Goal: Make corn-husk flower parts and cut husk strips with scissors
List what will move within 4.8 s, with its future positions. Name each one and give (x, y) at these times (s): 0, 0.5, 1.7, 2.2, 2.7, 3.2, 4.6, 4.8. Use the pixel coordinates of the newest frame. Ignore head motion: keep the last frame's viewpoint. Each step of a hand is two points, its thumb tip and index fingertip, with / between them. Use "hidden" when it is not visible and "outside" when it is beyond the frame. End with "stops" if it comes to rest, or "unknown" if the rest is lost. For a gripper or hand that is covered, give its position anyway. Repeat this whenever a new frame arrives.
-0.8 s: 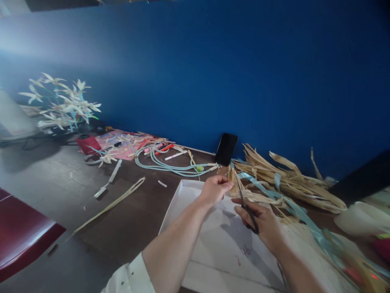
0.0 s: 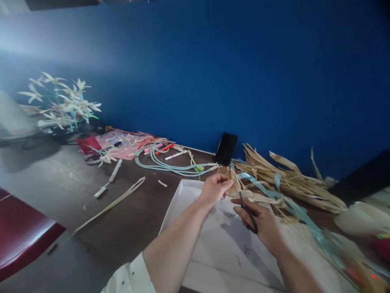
black-handled scissors: (243, 204) (244, 205) (262, 199) (264, 198) (241, 206) (242, 205) stops
small folded corn-husk piece: (233, 181) (234, 183) (244, 191) (243, 188) (227, 171) (229, 172) stops
left hand: (236, 180)/(230, 183) (236, 181)/(232, 184) (245, 195)/(241, 194) (245, 194)/(239, 196) (234, 177)/(230, 181) (236, 179)/(230, 183) stops
right hand: (236, 208)/(233, 202) (235, 211)/(233, 202) (246, 201)/(249, 191) (249, 197)/(251, 191) (236, 210)/(228, 205) (236, 207)/(229, 202) stops

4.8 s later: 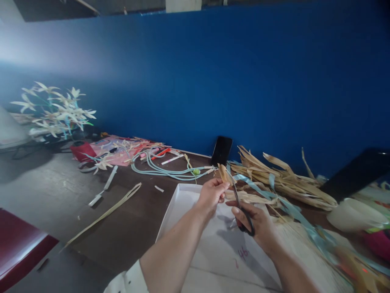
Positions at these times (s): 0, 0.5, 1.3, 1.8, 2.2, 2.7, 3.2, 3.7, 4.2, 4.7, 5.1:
small folded corn-husk piece: (224, 176) (224, 175) (224, 175) (228, 178) (228, 179) (230, 181) (233, 183) (232, 181) stops
left hand: (232, 182)/(226, 186) (231, 181)/(225, 186) (229, 182)/(225, 185) (232, 185)/(227, 189) (232, 185)/(227, 189) (233, 187)/(228, 190) (236, 190)/(231, 193) (233, 187)/(230, 190) (232, 188)/(229, 191) (232, 185)/(228, 189) (229, 182)/(226, 188)

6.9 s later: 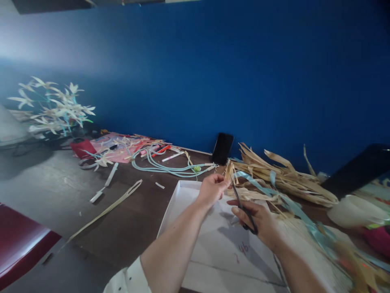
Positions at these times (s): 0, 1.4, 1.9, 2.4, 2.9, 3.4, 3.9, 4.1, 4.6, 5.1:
small folded corn-husk piece: (230, 173) (229, 173) (228, 172) (225, 172) (227, 174) (228, 177) (230, 178) (231, 178) (228, 176) (233, 182)

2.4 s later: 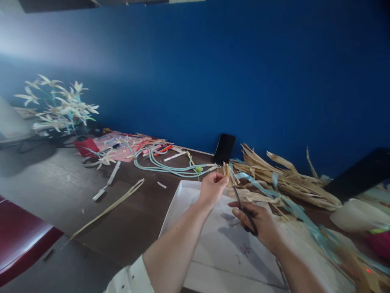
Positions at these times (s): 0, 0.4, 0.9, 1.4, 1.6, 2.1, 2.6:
small folded corn-husk piece: (228, 173) (229, 175) (231, 178) (233, 179) (233, 179) (230, 177) (235, 184)
left hand: (229, 177)/(226, 182) (231, 179)/(227, 183) (233, 180)/(228, 184) (234, 181)/(229, 185) (235, 181)/(230, 186) (231, 180)/(227, 184) (236, 185)/(232, 188)

